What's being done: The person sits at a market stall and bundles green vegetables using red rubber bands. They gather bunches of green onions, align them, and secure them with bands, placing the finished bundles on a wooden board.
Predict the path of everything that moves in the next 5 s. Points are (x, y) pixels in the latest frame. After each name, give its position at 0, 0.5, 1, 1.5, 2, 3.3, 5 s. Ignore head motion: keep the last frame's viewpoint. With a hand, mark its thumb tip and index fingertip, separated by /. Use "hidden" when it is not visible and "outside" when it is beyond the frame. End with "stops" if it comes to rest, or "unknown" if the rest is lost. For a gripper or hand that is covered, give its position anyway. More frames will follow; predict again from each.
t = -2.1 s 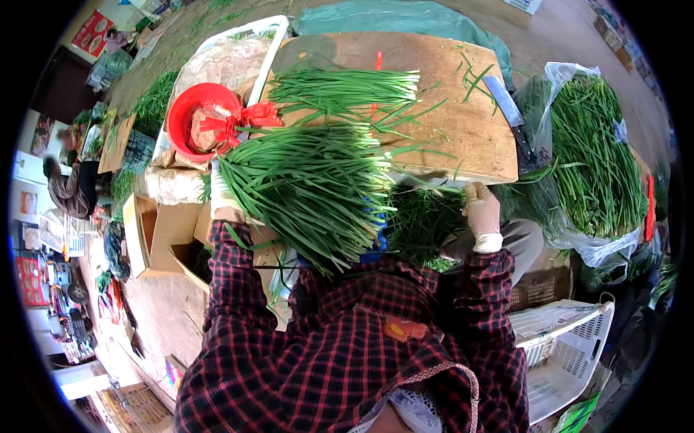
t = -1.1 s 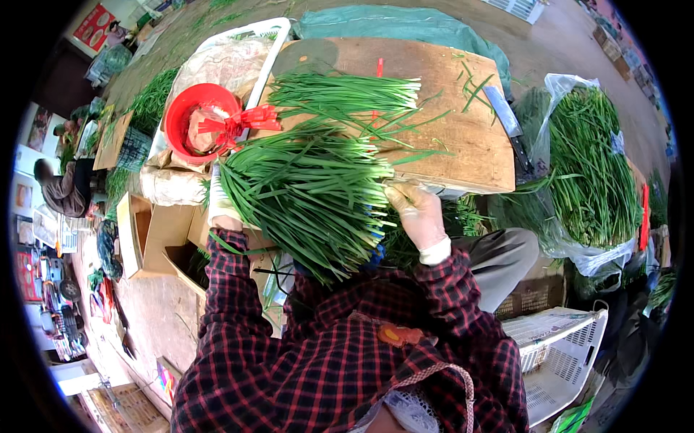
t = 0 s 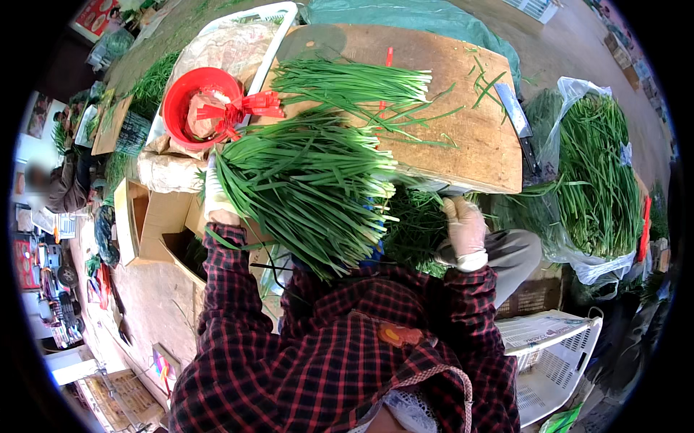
large bunch of green onions: (306, 186) (312, 179) (314, 174) (312, 171) (318, 174) (314, 174) (310, 174)
left hand: (219, 154)/(237, 146) (220, 135)/(244, 121) (222, 146)/(244, 134) (214, 152)/(239, 141) (239, 167)/(253, 154) (234, 169)/(251, 157) (237, 173)/(252, 161)
right hand: (443, 202)/(449, 207) (406, 160)/(407, 171) (451, 199)/(441, 212) (407, 186)/(413, 191) (394, 242)/(390, 252) (496, 230)/(494, 224) (378, 211)/(381, 207)

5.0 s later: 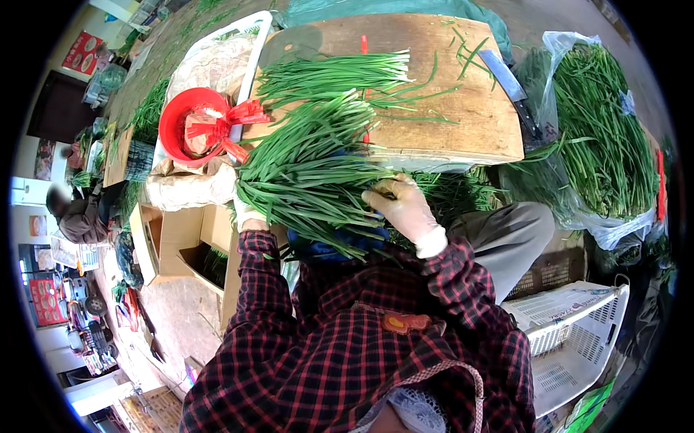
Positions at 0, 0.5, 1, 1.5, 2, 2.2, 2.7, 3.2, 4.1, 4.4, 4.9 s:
large bunch of green onions: (312, 171) (316, 177) (327, 171) (323, 165) (316, 169) (319, 165) (314, 175) (306, 174) (307, 181) (313, 179) (313, 177)
left hand: (241, 179)/(253, 166) (242, 179)/(255, 167) (253, 183)/(264, 171) (251, 186)/(262, 175) (261, 189)/(265, 176) (265, 188)/(267, 173) (243, 181)/(258, 169) (238, 180)/(252, 168) (239, 182)/(253, 171) (241, 183)/(257, 172) (247, 180)/(261, 170)
right hand: (374, 196)/(378, 192) (382, 227)/(391, 210) (382, 231)/(382, 229) (354, 246)/(363, 236) (443, 218)/(455, 207) (361, 213)/(363, 203) (450, 218)/(457, 210) (358, 214)/(359, 207) (406, 218)/(410, 217) (405, 217)/(415, 205) (393, 198)/(402, 179)

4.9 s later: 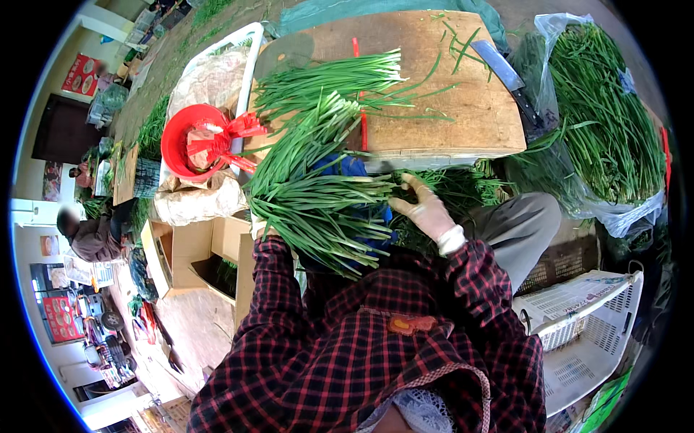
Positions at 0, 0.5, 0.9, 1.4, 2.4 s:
large bunch of green onions: (317, 184) (308, 179) (309, 206) (305, 213) (296, 216)
left hand: (251, 191)/(265, 180) (269, 199)/(257, 178) (211, 213)/(221, 191) (214, 208)/(233, 191) (214, 202)/(227, 185)
right hand: (395, 201)/(403, 181) (417, 183)/(415, 163) (417, 204)/(412, 201) (376, 188)/(383, 173) (357, 222)/(358, 214)

